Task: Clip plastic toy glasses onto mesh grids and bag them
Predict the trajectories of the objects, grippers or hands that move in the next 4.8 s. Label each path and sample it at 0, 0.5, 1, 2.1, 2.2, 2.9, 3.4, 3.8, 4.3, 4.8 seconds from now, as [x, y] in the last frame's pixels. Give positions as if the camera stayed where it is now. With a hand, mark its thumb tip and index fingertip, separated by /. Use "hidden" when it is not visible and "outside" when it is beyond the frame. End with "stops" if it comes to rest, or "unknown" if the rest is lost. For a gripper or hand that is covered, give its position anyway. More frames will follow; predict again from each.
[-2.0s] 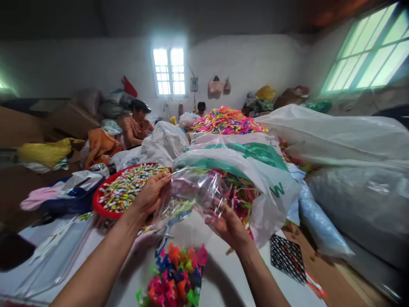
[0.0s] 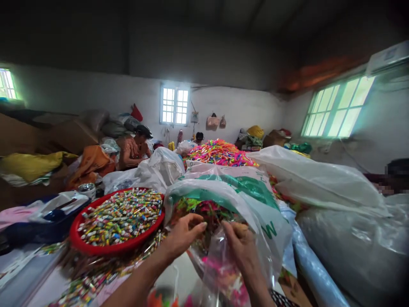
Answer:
black mesh grid loaded with colorful toy glasses: [167, 301] [167, 301] [167, 301] outside outside outside outside outside outside outside
clear plastic packaging bag: [222, 264] [202, 261] [197, 265] outside outside outside outside outside outside outside
left hand: [207, 226]/[205, 224] [192, 246]/[189, 247] [186, 253]/[194, 251] outside outside outside outside outside outside outside
right hand: [222, 227]/[229, 245] [216, 239]/[223, 251] unknown

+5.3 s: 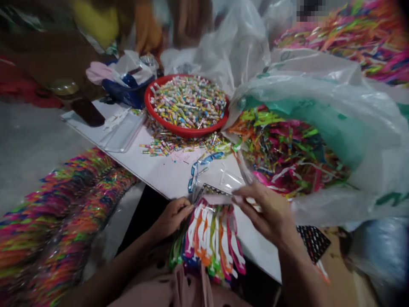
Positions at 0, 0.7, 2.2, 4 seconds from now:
black mesh grid loaded with colorful toy glasses: [210, 235] [210, 234] [217, 224] [56, 249]
clear plastic packaging bag: [215, 200] [213, 207] [219, 212] [60, 241]
small pale pink paper label: [217, 200] [213, 237] hidden hidden
left hand: [193, 208]/[187, 217] [187, 225]/[185, 231] [187, 231]/[181, 233] [43, 265]/[52, 255]
right hand: [234, 201]/[227, 196] [224, 254]/[217, 248] [256, 236]/[257, 242] unknown

